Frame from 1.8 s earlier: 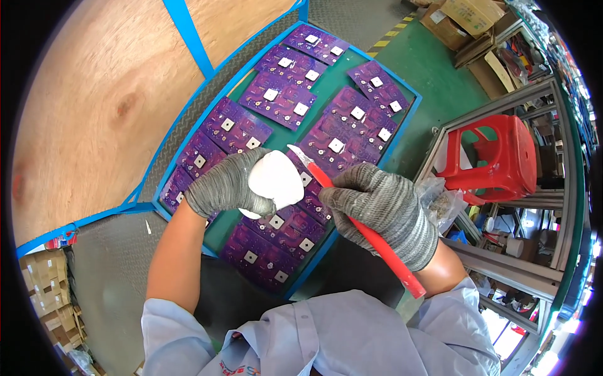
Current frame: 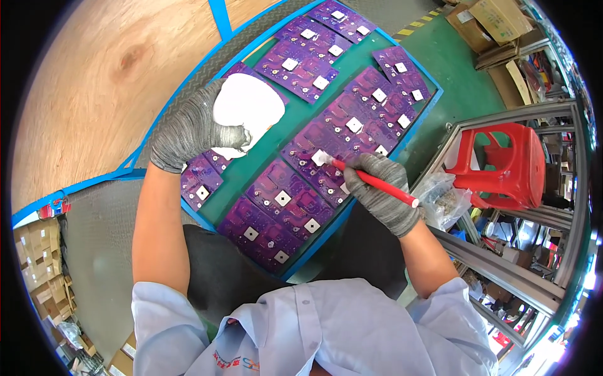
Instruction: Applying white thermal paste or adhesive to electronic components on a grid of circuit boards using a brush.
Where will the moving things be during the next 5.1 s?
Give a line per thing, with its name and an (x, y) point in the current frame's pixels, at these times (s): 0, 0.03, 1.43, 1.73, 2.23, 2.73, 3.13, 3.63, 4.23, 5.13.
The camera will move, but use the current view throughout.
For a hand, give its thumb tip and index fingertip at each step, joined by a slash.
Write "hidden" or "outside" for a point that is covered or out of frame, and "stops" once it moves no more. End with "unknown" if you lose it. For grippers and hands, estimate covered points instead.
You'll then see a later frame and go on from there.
white paste cup: (246, 113) (247, 113) (295, 159) (298, 160) (295, 153) (297, 154) (298, 153) (298, 153) (307, 163) (300, 154)
red-handled brush: (367, 179) (368, 178) (373, 220) (424, 199) (404, 186) (401, 178) (410, 184) (403, 178) (434, 204) (423, 164)
left hand: (245, 133)/(231, 77) (244, 133)/(230, 77) (288, 193)/(301, 129) (289, 193)/(295, 131) (291, 185)/(290, 131) (289, 183)/(291, 134) (291, 185)/(296, 132) (293, 184)/(299, 134) (296, 200)/(313, 140) (292, 187)/(297, 133)
right hand: (348, 173)/(350, 169) (347, 171)/(349, 166) (348, 202)/(342, 186) (406, 193)/(405, 181) (386, 191)/(384, 183) (387, 183)/(382, 174) (393, 185)/(391, 178) (384, 185)/(384, 176) (399, 193)/(402, 180) (407, 160)/(410, 156)

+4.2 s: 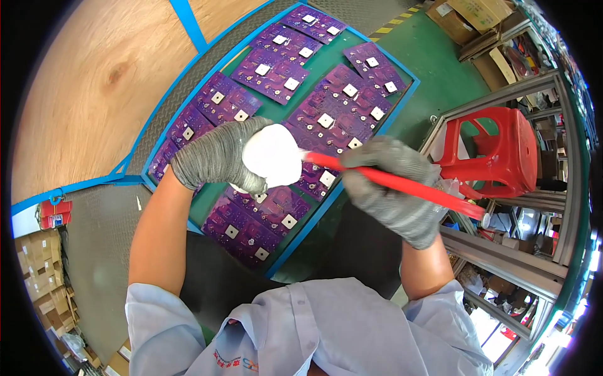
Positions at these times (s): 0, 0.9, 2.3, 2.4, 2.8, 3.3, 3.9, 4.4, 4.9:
white paste cup: (271, 156) (268, 150) (265, 149) (265, 148) (260, 144) (259, 142) (249, 139) (215, 173) (193, 169)
red-handled brush: (392, 181) (399, 153) (373, 185) (379, 188) (381, 182) (374, 190) (394, 183) (298, 193) (247, 76)
left hand: (261, 191)/(278, 135) (260, 181)/(267, 130) (258, 179)/(263, 128) (256, 179)/(261, 125) (253, 175)/(255, 119) (252, 174)/(255, 118) (244, 171)/(252, 114) (216, 208)/(235, 155) (192, 198)/(186, 152)
right hand: (352, 172)/(352, 158) (381, 150)/(384, 146) (368, 179)/(363, 167) (369, 184)/(364, 173) (366, 176)/(370, 169) (365, 181)/(364, 174) (374, 179)/(375, 167) (271, 183)/(261, 173) (231, 83)/(238, 80)

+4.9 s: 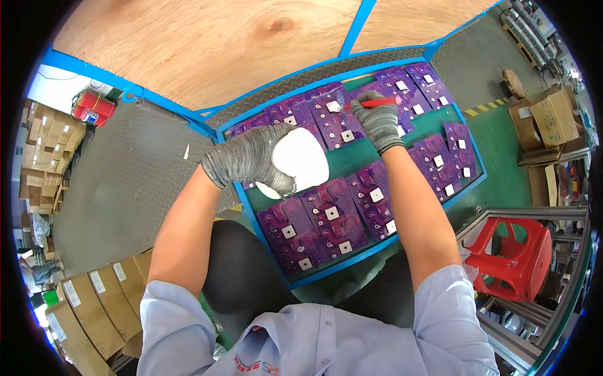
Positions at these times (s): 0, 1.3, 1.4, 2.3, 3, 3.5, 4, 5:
white paste cup: (299, 162) (305, 153) (307, 152) (309, 154) (304, 151) (314, 157) stops
red-handled brush: (367, 104) (360, 97) (365, 95) (377, 101) (424, 103) (399, 190) (414, 210) (406, 140)
left hand: (288, 188)/(294, 141) (299, 180)/(306, 135) (300, 180)/(307, 136) (301, 182)/(309, 142) (291, 182)/(306, 128) (303, 184)/(318, 139) (299, 183)/(316, 136) (301, 184)/(311, 148)
right hand: (351, 101)/(356, 102) (345, 98)/(354, 99) (343, 97)/(352, 97) (359, 105)/(364, 102) (396, 102)/(397, 99) (373, 176)/(369, 165) (386, 202)/(384, 190) (392, 138)/(394, 135)

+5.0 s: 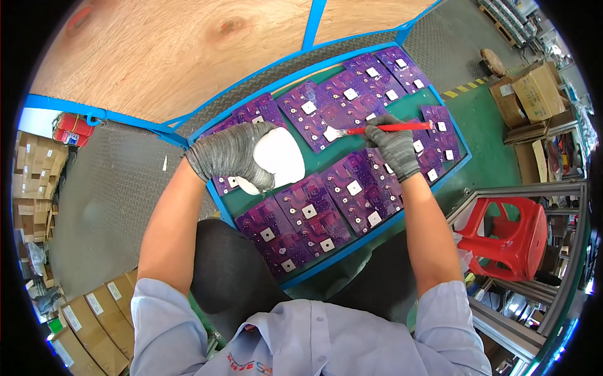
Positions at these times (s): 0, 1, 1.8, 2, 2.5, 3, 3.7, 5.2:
white paste cup: (278, 159) (282, 158) (280, 158) (281, 159) (286, 164) (289, 165) (296, 167) (308, 167)
red-handled brush: (381, 129) (387, 140) (395, 149) (408, 154) (408, 170) (417, 167) (399, 166) (395, 214)
left hand: (270, 187)/(278, 147) (270, 186)/(278, 141) (271, 186)/(279, 145) (267, 186)/(279, 146) (270, 186)/(301, 153) (274, 197)/(293, 139) (278, 197)/(300, 131) (298, 199)/(319, 142)
right hand: (366, 127)/(368, 125) (367, 137)/(372, 136) (377, 145)/(382, 143) (397, 152)/(399, 146) (380, 175)/(380, 164) (399, 184)/(398, 169) (392, 171)/(387, 163) (361, 197)/(362, 187)

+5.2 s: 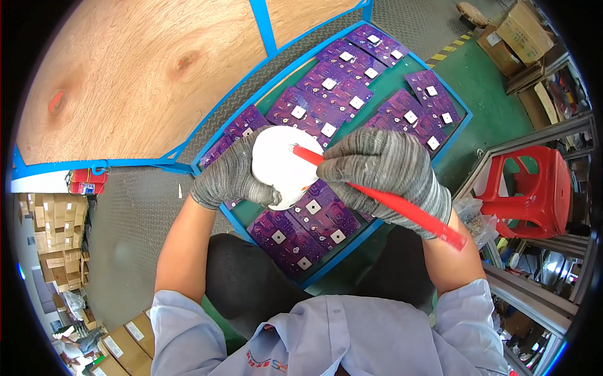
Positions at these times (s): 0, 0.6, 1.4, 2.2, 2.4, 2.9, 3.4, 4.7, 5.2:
white paste cup: (285, 165) (203, 141) (214, 142) (222, 135) (244, 129) (241, 131) (247, 133) (232, 139) (252, 148)
red-handled brush: (372, 192) (317, 107) (293, 118) (306, 118) (330, 105) (330, 101) (345, 115) (327, 139) (316, 169)
left hand: (282, 197)/(292, 140) (213, 157)/(196, 128) (225, 159)/(200, 127) (240, 158)/(222, 127) (261, 162)/(233, 119) (258, 166)/(227, 122) (265, 161)/(243, 125) (240, 166)/(218, 120) (258, 180)/(242, 126)
right hand: (334, 183)/(327, 173) (299, 112)/(302, 110) (277, 133)/(281, 130) (289, 132)/(299, 131) (313, 113)/(316, 111) (321, 102)/(323, 100) (329, 121)/(333, 117) (307, 141)/(311, 139) (288, 163)/(274, 153)

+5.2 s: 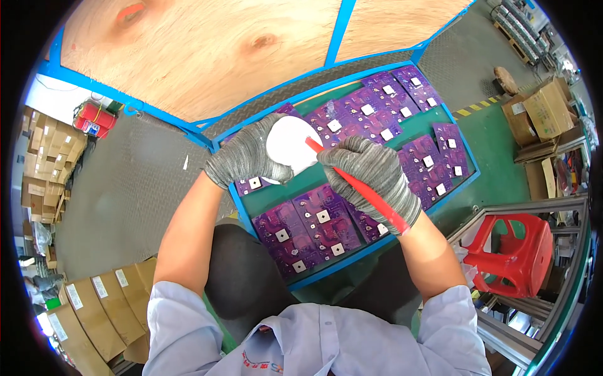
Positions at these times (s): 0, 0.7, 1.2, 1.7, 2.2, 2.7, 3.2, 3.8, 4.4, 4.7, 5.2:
white paste cup: (292, 146) (238, 127) (253, 121) (253, 119) (253, 119) (255, 120) (241, 134) (225, 188) (234, 184) (225, 193) (226, 188)
red-handled brush: (354, 183) (330, 111) (309, 120) (316, 120) (316, 116) (313, 122) (322, 110) (314, 119) (280, 202) (270, 132) (268, 133)
left hand: (290, 177)/(287, 122) (246, 145)/(222, 111) (260, 138)/(237, 103) (262, 139)/(237, 104) (261, 137)/(236, 102) (262, 140)/(237, 103) (244, 155)/(222, 116) (237, 216)/(204, 171) (243, 207)/(230, 170) (237, 208)/(221, 184) (239, 203)/(218, 180)
right hand: (330, 171)/(322, 158) (310, 110)/(314, 112) (292, 122)/(299, 121) (298, 127)/(306, 122) (301, 120)/(308, 117) (296, 126)/(303, 122) (308, 111)/(313, 112) (302, 126)/(297, 118) (263, 191)/(249, 185) (252, 139)/(253, 134) (255, 139)/(259, 134)

